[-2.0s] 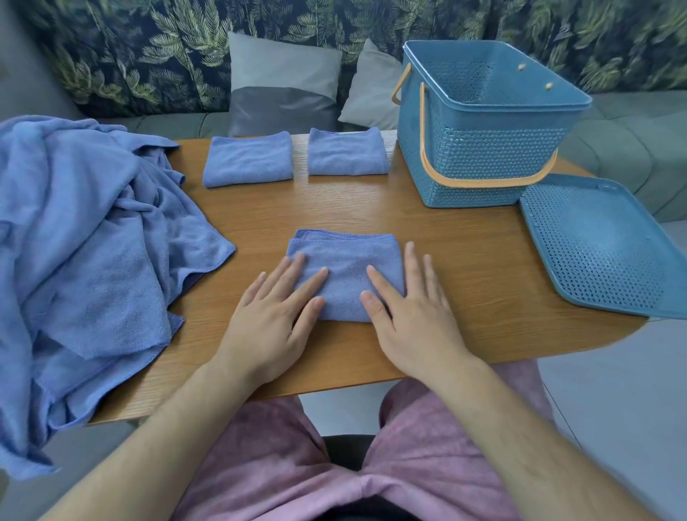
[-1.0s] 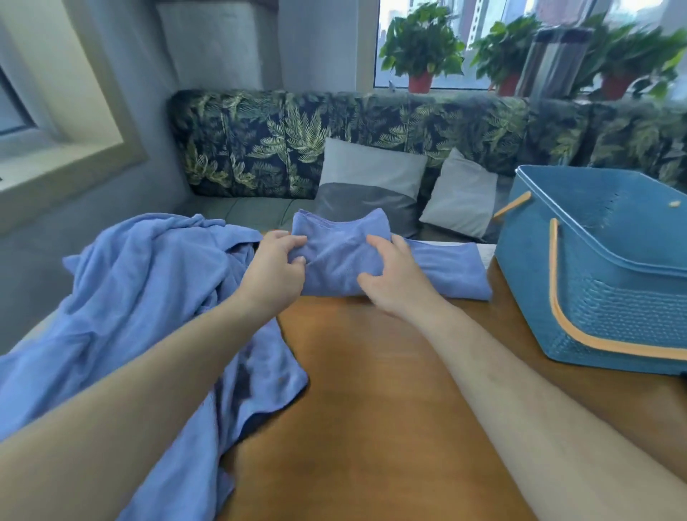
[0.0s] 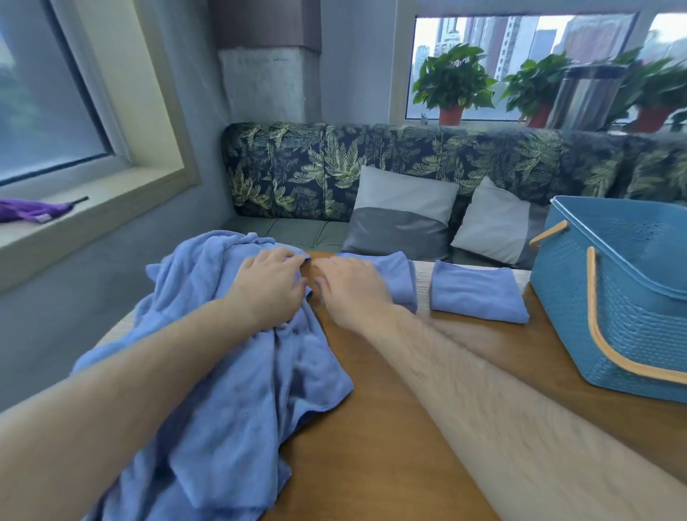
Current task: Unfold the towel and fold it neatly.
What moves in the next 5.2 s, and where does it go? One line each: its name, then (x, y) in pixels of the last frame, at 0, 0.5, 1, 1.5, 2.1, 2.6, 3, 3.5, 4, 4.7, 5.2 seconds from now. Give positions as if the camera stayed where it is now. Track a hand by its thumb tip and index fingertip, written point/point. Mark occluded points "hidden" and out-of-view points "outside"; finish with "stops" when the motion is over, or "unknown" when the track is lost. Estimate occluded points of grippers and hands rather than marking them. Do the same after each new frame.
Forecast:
blue Yoga Fitness towel: hidden (205, 335) (234, 339) (384, 470) (443, 513) (481, 511) outside (506, 454) (507, 379) (499, 355) (488, 205)
left hand: (304, 277)/(304, 260) (213, 274)/(210, 276) (265, 280)/(273, 282) (460, 450)/(454, 443) (500, 503)/(537, 498) (498, 468)/(471, 457) (508, 436)/(499, 446) (387, 262)/(379, 278) (345, 79)/(358, 75) (377, 138)/(372, 78) (340, 55)/(337, 71)
right hand: (319, 276)/(319, 274) (250, 276)/(249, 278) (286, 281)/(297, 296) (497, 445)/(505, 426) (536, 505)/outside (629, 482)/(631, 486) (605, 487)/(603, 508) outside outside outside outside

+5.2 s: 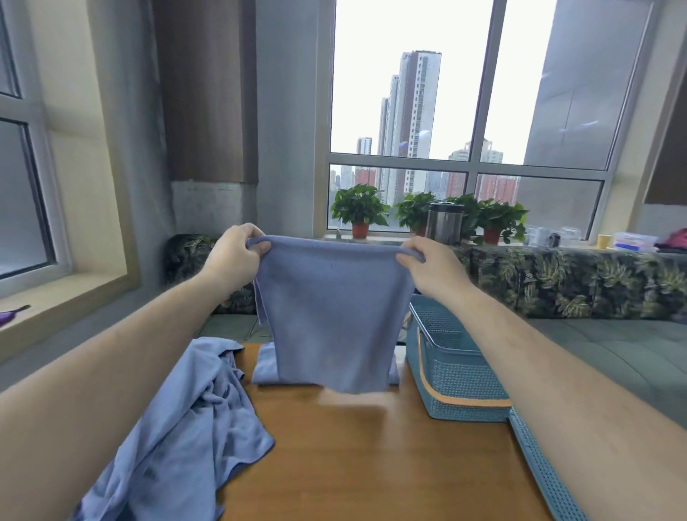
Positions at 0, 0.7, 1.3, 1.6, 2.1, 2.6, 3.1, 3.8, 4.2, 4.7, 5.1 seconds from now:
blue Yoga Fitness towel: (333, 312) (338, 444) (338, 456) (336, 466) (342, 503) outside outside outside outside outside outside
left hand: (262, 245)/(261, 251) (272, 467)/(258, 480) (265, 453)/(251, 495) (313, 487)/(310, 471) (335, 519)/(333, 477) (334, 489)/(330, 480) (319, 483)/(298, 476) (296, 461)/(289, 460) (290, 468)/(293, 464) (297, 457)/(292, 456) (300, 460)/(297, 461)
right hand: (402, 254)/(402, 263) (419, 472)/(418, 480) (426, 458)/(430, 506) (372, 503)/(372, 479) outside/(366, 485) (378, 508)/(380, 502) (396, 494)/(403, 495) (419, 481)/(422, 486) (419, 480)/(427, 483) (420, 479)/(429, 482) (422, 483)/(424, 483)

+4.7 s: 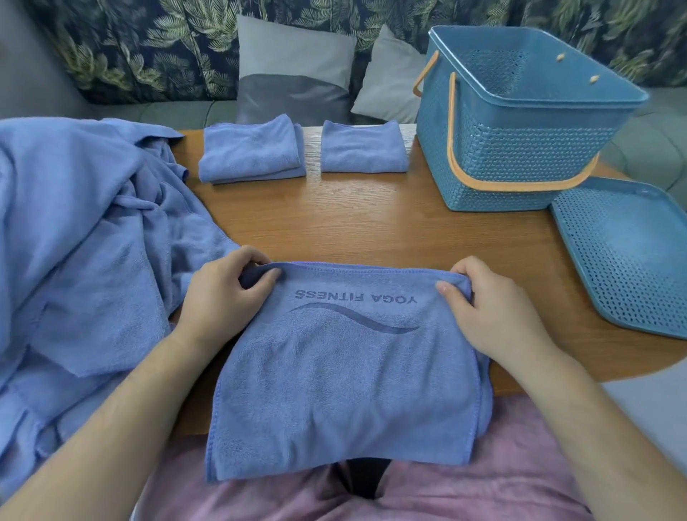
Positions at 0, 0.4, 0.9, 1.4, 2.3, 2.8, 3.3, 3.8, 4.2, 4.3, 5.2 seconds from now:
blue Yoga Fitness towel: (352, 363) (352, 367) (351, 366) (353, 363) (340, 144) (351, 173) (350, 269) (367, 316) (366, 285) stops
left hand: (275, 270)/(268, 269) (280, 271)/(277, 273) (282, 269)/(267, 265) (272, 264)/(269, 265) outside (216, 202)/(219, 212) (241, 297)/(242, 307) (248, 255)/(254, 258) (279, 217)/(280, 224) (284, 223)/(284, 230) (360, 267)/(361, 237)
right hand: (441, 284)/(453, 286) (441, 287)/(442, 286) (444, 293)/(453, 296) (449, 282)/(460, 290) outside (494, 192)/(493, 187) (464, 302)/(466, 302) (488, 285)/(491, 289) (466, 243)/(470, 253) (460, 246)/(464, 255) (381, 266)/(393, 239)

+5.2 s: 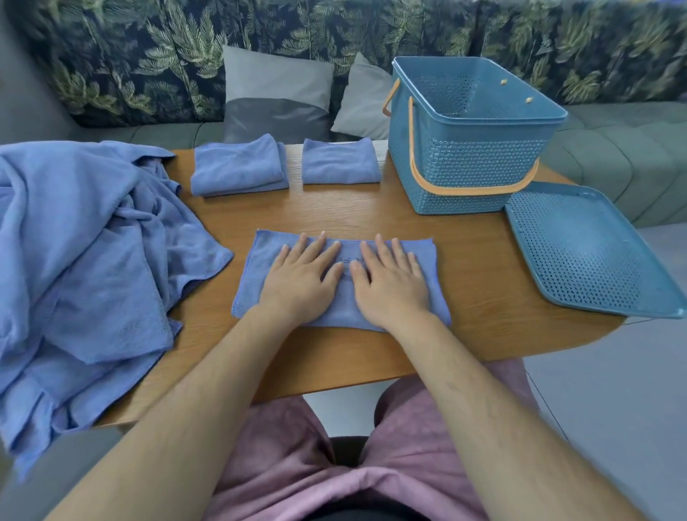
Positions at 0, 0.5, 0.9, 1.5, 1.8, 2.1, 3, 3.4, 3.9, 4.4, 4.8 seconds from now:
blue Yoga Fitness towel: (342, 280) (341, 281) (338, 276) (335, 281) (334, 281) (333, 281) (335, 264) (338, 280) stops
left hand: (337, 264)/(338, 239) (310, 250)/(310, 227) (323, 261)/(305, 261) (324, 279)/(316, 249) (322, 300)/(324, 266) (317, 316)/(331, 295) (304, 312)/(308, 296) (291, 274)/(298, 280) (292, 243)/(283, 241) (327, 272)/(330, 242) (328, 275)/(315, 247)
right hand: (356, 263)/(367, 240) (374, 264)/(386, 242) (354, 270)/(346, 253) (342, 285)/(334, 260) (368, 300)/(359, 275) (405, 326)/(366, 318) (395, 281)/(378, 281) (394, 282)/(380, 276) (377, 243)/(386, 266) (353, 265)/(354, 239) (357, 270)/(362, 249)

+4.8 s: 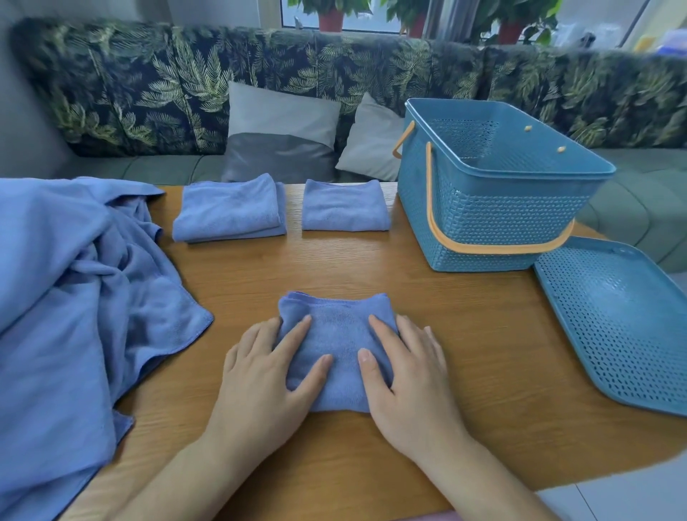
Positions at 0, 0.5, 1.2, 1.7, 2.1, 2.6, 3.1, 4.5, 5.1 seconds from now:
blue Yoga Fitness towel: (337, 350) (339, 196) (343, 195) (344, 201) stops
blue Yoga Fitness towel: hidden hidden hidden hidden (22, 279) (27, 275) (161, 274) (262, 310) (268, 312)
left hand: (327, 360)/(312, 314) (323, 194)/(320, 172) (335, 199)/(326, 194) (276, 209)/(278, 216) (42, 257)/(47, 255) (10, 252)/(11, 265) (154, 246)/(125, 245) (263, 285)/(254, 286) (268, 287)/(260, 282)
right hand: (364, 351)/(369, 318) (369, 198)/(367, 166) (349, 196)/(351, 197) (291, 208)/(288, 212) (61, 250)/(58, 243) (56, 232)/(86, 229) (192, 251)/(188, 245) (278, 284)/(285, 264) (290, 270)/(290, 259)

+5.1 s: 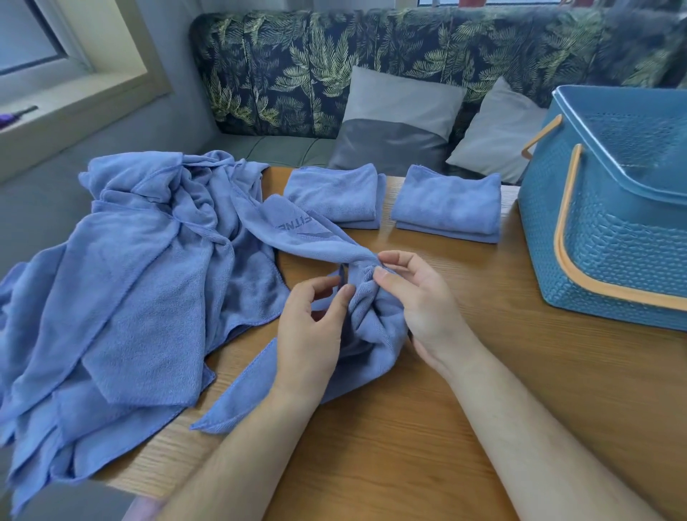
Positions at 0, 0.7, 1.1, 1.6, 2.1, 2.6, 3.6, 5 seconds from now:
blue Yoga Fitness towel: (343, 312) (344, 314) (333, 317) (345, 320) (342, 322) (350, 320) (313, 289) (133, 42)
left hand: (348, 286)/(342, 278) (335, 272)/(340, 277) (292, 245)/(299, 256) (353, 268)/(361, 271) (320, 238)/(325, 245) (355, 250)/(334, 309) (195, 193)/(201, 194) unknown
right hand: (374, 272)/(376, 260) (368, 273)/(372, 255) (393, 254)/(387, 248) (375, 263)/(363, 268) (399, 250)/(403, 242) (387, 254)/(385, 250) (456, 247)/(455, 233) unknown

